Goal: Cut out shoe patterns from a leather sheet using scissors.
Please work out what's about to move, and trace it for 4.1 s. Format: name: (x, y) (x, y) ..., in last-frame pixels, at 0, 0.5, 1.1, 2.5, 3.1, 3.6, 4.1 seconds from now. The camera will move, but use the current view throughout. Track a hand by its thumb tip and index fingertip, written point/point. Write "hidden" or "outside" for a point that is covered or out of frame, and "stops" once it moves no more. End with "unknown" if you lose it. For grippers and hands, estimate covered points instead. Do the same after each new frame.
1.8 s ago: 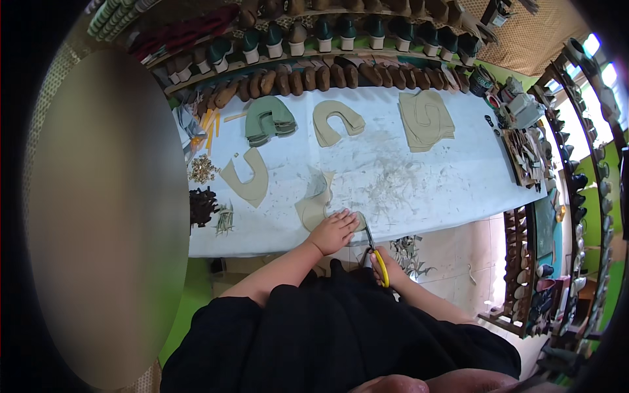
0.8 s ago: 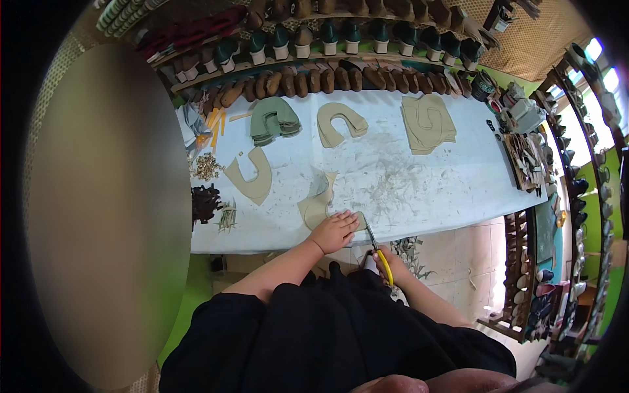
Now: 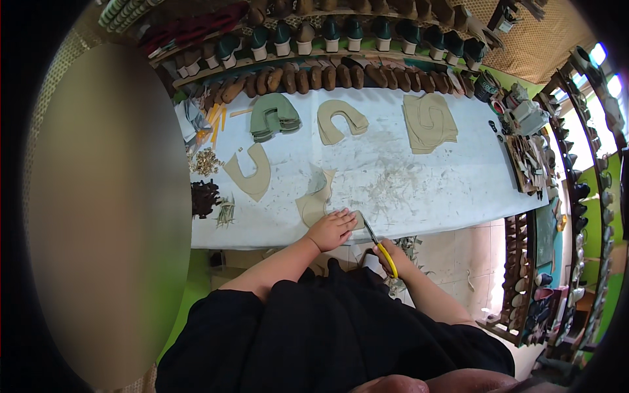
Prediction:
yellow and red handled scissors: (377, 243) (376, 241) (378, 241) (377, 236) (385, 230) (407, 195) (399, 199)
left hand: (349, 233)/(356, 221) (349, 235)/(356, 223) (350, 235)/(357, 225) (350, 236)/(356, 226) (349, 235)/(357, 227) (349, 236)/(356, 222) (360, 220)/(364, 208)
right hand: (374, 247)/(381, 252) (371, 246)/(376, 250) (374, 246)/(381, 249) (371, 240)/(385, 246) (381, 234)/(393, 244) (406, 203)/(417, 195) (402, 209)/(409, 197)

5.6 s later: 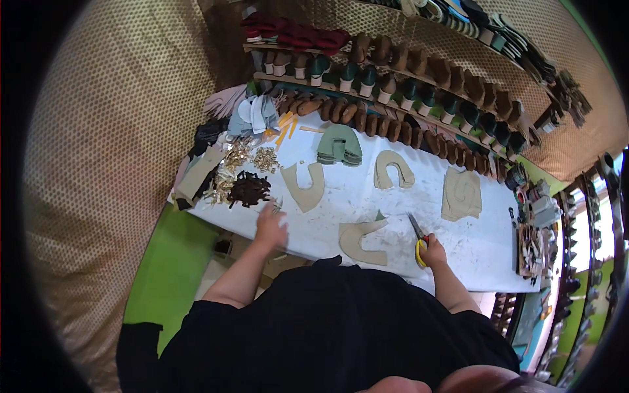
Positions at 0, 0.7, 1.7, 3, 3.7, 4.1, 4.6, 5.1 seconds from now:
yellow and red handled scissors: (420, 239) (427, 250) (434, 255) (438, 253) (439, 253) (439, 253) (438, 249) (376, 257)
beige U-shaped leather piece with green underside: (354, 240) (352, 236) (354, 238) (360, 201) stops
left hand: (285, 225)/(283, 215) (346, 240)/(335, 219) (349, 242)/(337, 235) (347, 211)/(337, 192) (345, 238)/(343, 232) (344, 232)/(344, 229) (342, 238)/(345, 230) (346, 239)/(348, 230)
right hand: (420, 246)/(430, 238) (428, 260)/(439, 249) (438, 264)/(445, 252) (438, 260)/(448, 253) (439, 259)/(449, 251) (438, 259)/(449, 252) (436, 257)/(448, 250) (376, 258)/(377, 263)

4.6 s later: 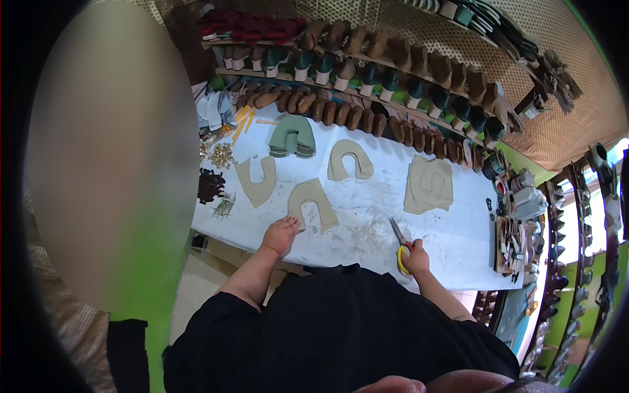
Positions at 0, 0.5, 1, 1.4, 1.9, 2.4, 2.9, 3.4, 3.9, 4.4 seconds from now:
yellow and red handled scissors: (403, 244) (331, 252) (318, 246) stops
right hand: (401, 252)/(415, 245) (330, 254)/(333, 259) (312, 247)/(318, 254) stops

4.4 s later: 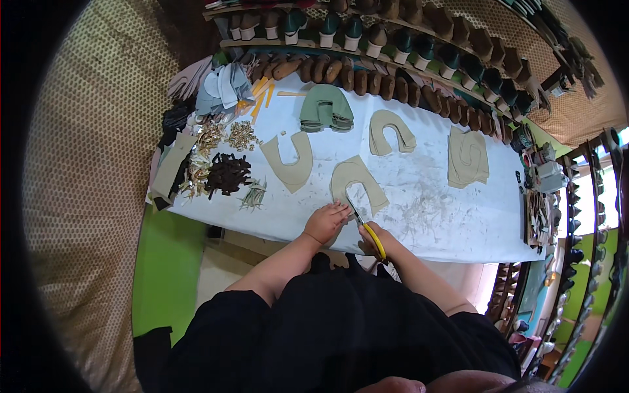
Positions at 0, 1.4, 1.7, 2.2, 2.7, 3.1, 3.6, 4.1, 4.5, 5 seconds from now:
yellow and red handled scissors: (364, 225) (360, 225) (359, 226) (356, 229) (355, 230) (354, 233) (360, 235) (361, 234) (365, 233) (362, 240)
beige U-shaped leather piece with green underside: (354, 174) (351, 178) (351, 179) (346, 184) (344, 187) (342, 189) (339, 191) (341, 190) (341, 190) (339, 197)
left hand: (344, 220)/(350, 210) (345, 220)/(350, 212) (344, 222)/(348, 213) (341, 226)/(344, 217) (341, 223)/(343, 214) (342, 227)/(345, 218) (339, 228)/(342, 211) (333, 227)/(338, 210) (337, 226)/(339, 210) (332, 228)/(339, 219)
right hand: (359, 229)/(364, 234) (353, 228)/(361, 231) (353, 230)/(361, 233) (350, 232)/(359, 234) (349, 236)/(359, 234) (349, 237)/(359, 235) (357, 234)/(357, 241) (362, 228)/(356, 242) (367, 223)/(355, 241) (357, 242)/(363, 247)

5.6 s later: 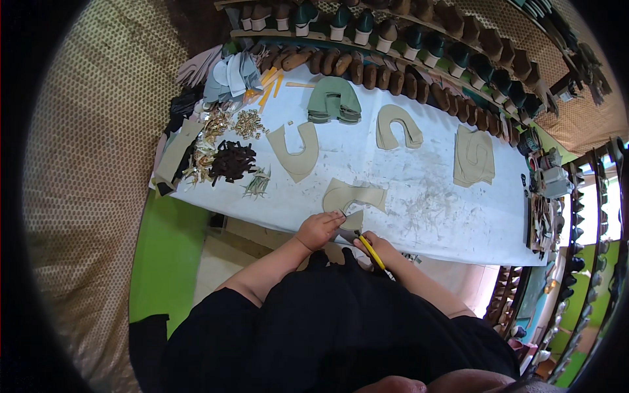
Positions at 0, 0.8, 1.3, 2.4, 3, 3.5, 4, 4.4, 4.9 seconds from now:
yellow and red handled scissors: (361, 238) (418, 149) (373, 228) (372, 244) (368, 248) stops
beige U-shaped leather piece with green underside: (340, 196) (405, 126) (349, 189) (348, 200) stops
left hand: (335, 228)/(343, 219) (379, 120)/(387, 116) (340, 219)/(347, 214) (338, 230)/(346, 225) (336, 230)/(345, 225) (342, 233)/(348, 227) (339, 233)/(346, 225) stops
right hand: (353, 241)/(364, 243) (415, 139)/(404, 158) (365, 222)/(372, 236) (366, 247)/(371, 245) (362, 250)/(369, 246) (360, 251)/(365, 254) (366, 251)/(370, 256) (360, 252)/(366, 258) (361, 251)/(365, 254)

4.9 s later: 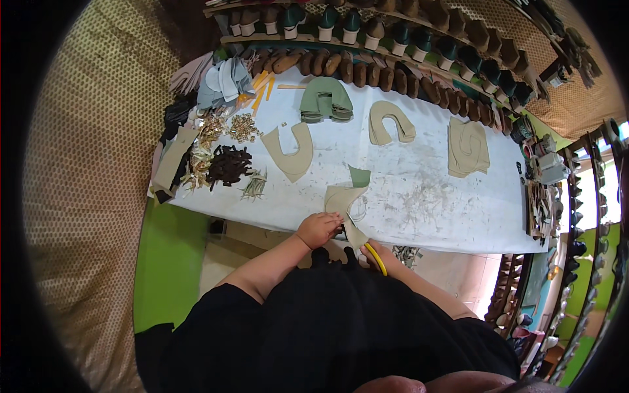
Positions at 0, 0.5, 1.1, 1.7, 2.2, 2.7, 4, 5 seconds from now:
yellow and red handled scissors: (365, 247) (366, 246) (364, 247) (369, 247) (366, 248) (365, 247) (369, 208) (367, 244)
beige U-shaped leather piece with green underside: (341, 199) (342, 200) (340, 202) (342, 202) (341, 203) (341, 203) (351, 189) (336, 204)
left hand: (338, 230)/(341, 222) (336, 231)/(343, 221) (343, 229)/(345, 223) (336, 232)/(344, 220) (335, 232)/(343, 221) (336, 232)/(344, 222) (331, 196)/(335, 185) (337, 236)/(341, 222)
right hand: (360, 247)/(365, 250) (360, 247)/(366, 250) (357, 247)/(364, 252) (364, 248)/(369, 255) (359, 248)/(365, 251) (360, 248)/(366, 249) (360, 210)/(367, 215) (363, 244)/(360, 254)

